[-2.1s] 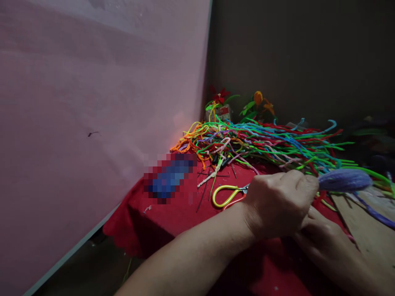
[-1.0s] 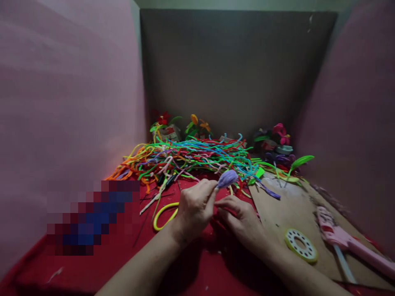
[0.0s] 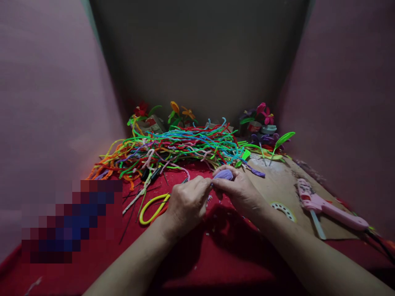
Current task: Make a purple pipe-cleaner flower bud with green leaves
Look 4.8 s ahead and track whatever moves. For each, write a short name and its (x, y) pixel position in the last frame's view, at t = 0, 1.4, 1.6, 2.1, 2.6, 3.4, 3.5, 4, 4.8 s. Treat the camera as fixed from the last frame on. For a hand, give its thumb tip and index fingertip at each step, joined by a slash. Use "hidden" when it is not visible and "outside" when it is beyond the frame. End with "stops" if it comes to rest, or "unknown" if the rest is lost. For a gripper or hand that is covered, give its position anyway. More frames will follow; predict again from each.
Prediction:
purple pipe-cleaner flower bud: (223, 176) (199, 139) (208, 140) (203, 149) (201, 149) (222, 157) (227, 161) (232, 165) (232, 169)
left hand: (208, 190)/(213, 190) (199, 154)/(194, 158) (207, 154)/(205, 157) (201, 160)/(202, 162) (200, 160)/(200, 163) (218, 168)/(213, 177) (222, 172)/(217, 180) (226, 177)/(225, 189) (225, 183)/(227, 186)
right hand: (212, 182)/(216, 179) (256, 168)/(254, 170) (278, 149)/(276, 144) (257, 146)/(257, 156) (262, 154)/(269, 180) (226, 169)/(223, 158) (226, 172)/(224, 163) (227, 168)/(228, 170) (230, 171)/(232, 174)

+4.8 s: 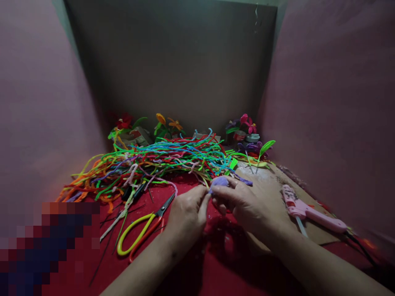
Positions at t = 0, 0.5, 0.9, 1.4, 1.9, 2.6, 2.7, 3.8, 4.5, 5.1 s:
purple pipe-cleaner flower bud: (219, 183) (194, 168) (194, 168) (199, 169) (201, 169) (205, 172) (207, 173) (204, 171) (209, 176) (209, 175)
yellow tape roll with white core: (272, 226) (272, 226) (272, 226) (271, 223) (259, 203) (217, 195) (216, 197) (220, 197) (219, 200) (219, 200)
left hand: (213, 198)/(215, 202) (192, 179)/(192, 183) (191, 180)/(192, 183) (195, 183)/(194, 184) (198, 182)/(196, 187) (203, 184)/(205, 189) (206, 185)/(207, 191) (202, 183)/(209, 185) (207, 188)/(205, 195) (206, 187)/(206, 195)
right hand: (216, 186)/(219, 188) (257, 140)/(257, 137) (260, 150)/(261, 149) (275, 240)/(256, 201) (263, 217)/(252, 183) (219, 206)/(216, 171) (217, 207)/(214, 173) (219, 208)/(218, 180) (219, 208)/(214, 177) (218, 208)/(214, 178)

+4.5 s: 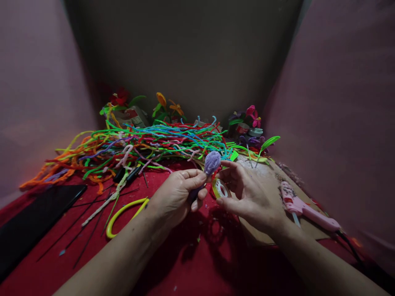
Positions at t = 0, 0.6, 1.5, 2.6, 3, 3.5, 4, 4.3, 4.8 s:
purple pipe-cleaner flower bud: (212, 164) (212, 163) (210, 162) (220, 168) (221, 168) (222, 168) (230, 175) (231, 172) (228, 169)
yellow tape roll with white core: (221, 190) (221, 190) (232, 190) hidden hidden hidden hidden hidden (233, 202)
left hand: (210, 177)/(206, 184) (208, 175)/(207, 184) (207, 177)/(209, 183) (218, 178)/(214, 193) (221, 179)/(219, 189) (219, 177)/(215, 191) (224, 182)/(219, 195) (224, 182)/(220, 199) (226, 188)/(215, 178)
right hand: (219, 199)/(217, 166) (219, 198)/(217, 167) (220, 189)/(216, 194) (219, 182)/(220, 192) (220, 179)/(219, 189) (218, 181)/(218, 188) (221, 191)/(214, 183) (222, 188)/(221, 186) (223, 183)/(223, 182)

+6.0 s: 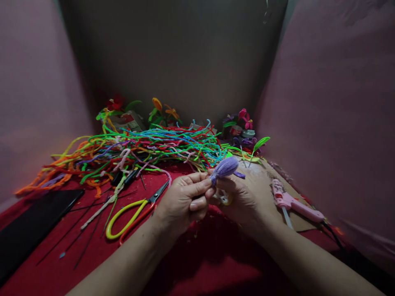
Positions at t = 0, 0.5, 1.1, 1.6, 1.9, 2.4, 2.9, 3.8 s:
purple pipe-cleaner flower bud: (225, 169) (223, 167) (221, 165) (222, 165) (220, 165) (219, 165) (226, 169) (213, 162)
left hand: (214, 180)/(211, 187) (217, 182)/(217, 189) (215, 178)/(213, 190) (215, 179)/(214, 195) (213, 185)/(214, 189) (214, 181)/(214, 186) (216, 185)/(216, 200) (226, 173)/(214, 152)
right hand: (216, 181)/(213, 178) (215, 180)/(214, 179) (216, 181)/(215, 179) (215, 182)/(213, 179) (214, 179)/(214, 175) (213, 182)/(204, 174) (215, 185)/(205, 173) (210, 180)/(211, 185)

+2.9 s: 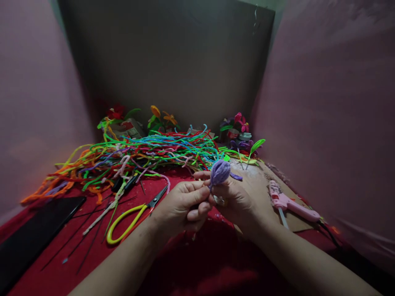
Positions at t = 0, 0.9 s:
purple pipe-cleaner flower bud: (220, 173) (206, 167)
left hand: (211, 188)/(211, 202) (219, 176)/(207, 157)
right hand: (209, 188)/(201, 177) (203, 184)/(205, 189)

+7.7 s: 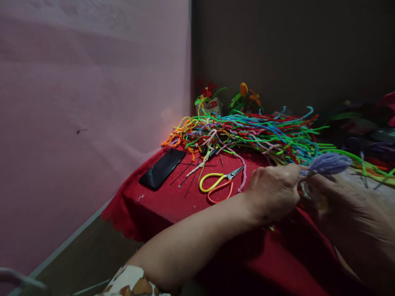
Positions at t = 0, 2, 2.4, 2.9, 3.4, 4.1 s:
purple pipe-cleaner flower bud: (327, 164) (331, 160) (333, 163) (339, 162) (339, 167) (357, 157)
left hand: (302, 179)/(306, 178) (320, 174)/(313, 193) (320, 164)/(305, 151) (355, 172)/(340, 163) (362, 182)/(358, 172) (335, 175)/(312, 156)

